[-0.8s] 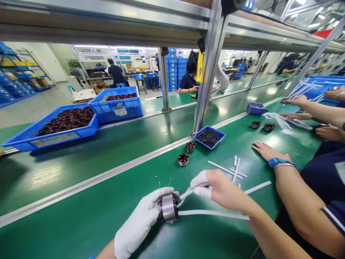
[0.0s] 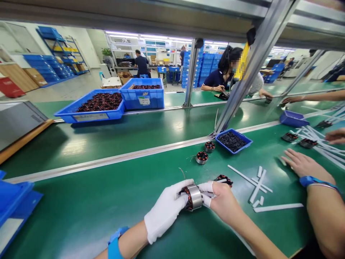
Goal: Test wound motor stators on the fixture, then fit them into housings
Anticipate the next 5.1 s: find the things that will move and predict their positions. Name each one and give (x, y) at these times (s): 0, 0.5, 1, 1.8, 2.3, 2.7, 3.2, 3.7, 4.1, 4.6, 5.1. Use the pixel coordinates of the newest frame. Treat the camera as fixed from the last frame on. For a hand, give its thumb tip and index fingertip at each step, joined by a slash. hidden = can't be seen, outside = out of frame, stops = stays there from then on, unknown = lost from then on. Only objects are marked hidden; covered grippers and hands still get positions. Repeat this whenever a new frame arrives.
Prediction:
steel stator with copper windings: (193, 197) (194, 199) (194, 200) (194, 205) (190, 201) (181, 190) (192, 191) (192, 196) (193, 198) (192, 201) (191, 202)
short white insulation strip: (208, 194) hidden hidden hidden (207, 197) (200, 192) hidden hidden hidden hidden hidden
long white insulation strip: (245, 178) (245, 178) (245, 178) (245, 178) (239, 172) (221, 177) hidden hidden hidden hidden hidden
left hand: (191, 198)/(195, 181) (189, 201)/(195, 183) (188, 201)/(196, 184) (185, 204)/(203, 191) (192, 197)/(195, 183) (186, 191)/(186, 174) (191, 193)/(189, 174) (189, 198)/(193, 180) (184, 200)/(194, 183) (183, 200)/(194, 187) (183, 200)/(196, 190)
right hand: (200, 194)/(196, 198) (203, 192)/(208, 204) (203, 191)/(198, 195) (205, 197)/(201, 204) (242, 171)/(238, 170) (226, 178)/(221, 176) (202, 191)/(198, 190) (202, 193)/(200, 194) (203, 196)/(191, 188) (203, 198)/(190, 189) (199, 196)/(188, 191)

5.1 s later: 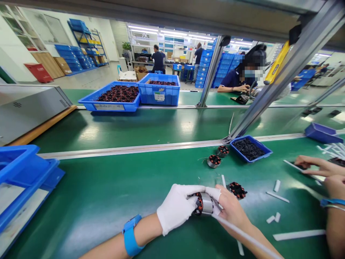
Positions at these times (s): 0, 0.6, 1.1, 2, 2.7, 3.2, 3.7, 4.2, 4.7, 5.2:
steel stator with copper windings: (203, 204) (197, 207) (189, 192) (200, 198) (204, 198) (205, 203) (203, 203) (194, 209) (192, 200) (204, 201)
white insulation strip: (224, 182) (219, 190) (223, 189) hidden hidden hidden hidden hidden hidden hidden
left hand: (195, 200)/(209, 192) (193, 197)/(204, 195) (195, 193)/(200, 183) (212, 201)/(212, 185) (201, 199)/(207, 185) (198, 202)/(210, 191) (196, 200)/(208, 190) (194, 201)/(207, 200) (211, 205)/(207, 184) (217, 204)/(218, 190)
right hand: (211, 199)/(200, 192) (235, 197)/(227, 200) (232, 193)/(226, 190) (215, 196)/(212, 197) (215, 193)/(217, 204) (216, 201)/(207, 200) (213, 200)/(206, 200) (291, 181)/(288, 184) (242, 197)/(239, 203) (218, 202)/(214, 203)

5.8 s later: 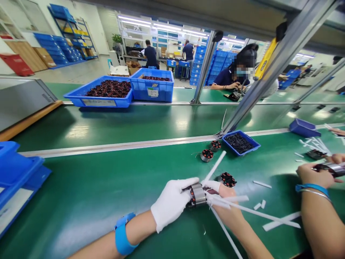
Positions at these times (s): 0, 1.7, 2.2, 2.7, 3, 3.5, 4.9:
steel stator with copper windings: (197, 194) (248, 152) (246, 116) (275, 119) stops
steel stator with copper windings: (207, 155) (207, 155) (207, 155) (207, 155) (205, 153) (187, 163) (192, 195)
short white insulation strip: hidden hidden hidden hidden hidden (261, 199) (204, 195)
left hand: (189, 196)/(201, 181) (205, 175)/(202, 153) unknown
right hand: (206, 193)/(199, 187) (241, 149)/(237, 147) (245, 117)/(246, 121) (277, 105)/(274, 104) (264, 152)/(256, 149) (274, 209)/(258, 198) (204, 193)/(199, 187)

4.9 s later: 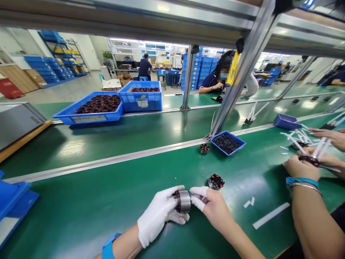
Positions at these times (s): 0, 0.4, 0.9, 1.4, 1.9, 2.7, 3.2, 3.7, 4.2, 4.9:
steel stator with copper windings: (183, 201) (190, 201) (190, 207) (192, 211) (185, 210) (183, 203) (185, 199) (191, 201) (189, 205) (190, 210)
long wide white insulation strip: (271, 216) (271, 216) (271, 216) (271, 216) (269, 209) (219, 206) hidden hidden hidden hidden
left hand: (185, 200)/(187, 188) (187, 203)/(188, 188) (181, 203)/(190, 194) (181, 208)/(191, 198) (178, 208)/(190, 198) (183, 206)/(186, 189) (185, 200)/(189, 189) (186, 204)/(187, 187) (183, 208)/(188, 191) (179, 210)/(194, 197)
right hand: (192, 198)/(188, 192) (197, 199)/(189, 199) (199, 201)/(189, 194) (200, 204)/(189, 197) (226, 206)/(218, 197) (208, 200)/(195, 192) (195, 197)/(188, 200) (196, 198)/(195, 205) (196, 198)/(197, 210) (198, 202)/(187, 201)

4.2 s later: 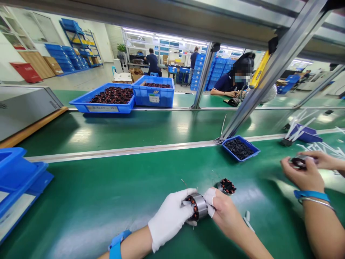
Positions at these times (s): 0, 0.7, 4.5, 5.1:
left hand: (195, 209)/(199, 192) (191, 211)/(207, 199) unknown
right hand: (208, 201)/(208, 213) (210, 205)/(198, 203) (266, 178)/(257, 183) (266, 183)/(257, 181)

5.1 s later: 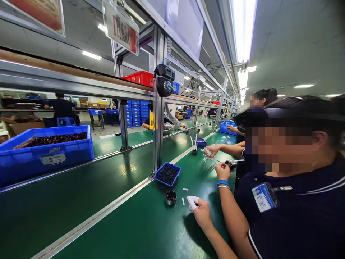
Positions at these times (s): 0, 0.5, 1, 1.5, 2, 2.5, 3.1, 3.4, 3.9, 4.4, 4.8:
long wide white insulation strip: hidden outside outside outside outside hidden hidden hidden outside outside (166, 258)
white insulation strip: hidden (190, 208) (175, 216) outside outside hidden hidden hidden outside outside hidden
white insulation strip: hidden hidden hidden hidden hidden hidden hidden hidden (193, 211) outside outside
right hand: (189, 200)/(186, 201) (199, 205)/(196, 200) (174, 216)/(173, 219) outside outside outside outside outside (194, 205)/(191, 203) (165, 235)/(159, 235) outside

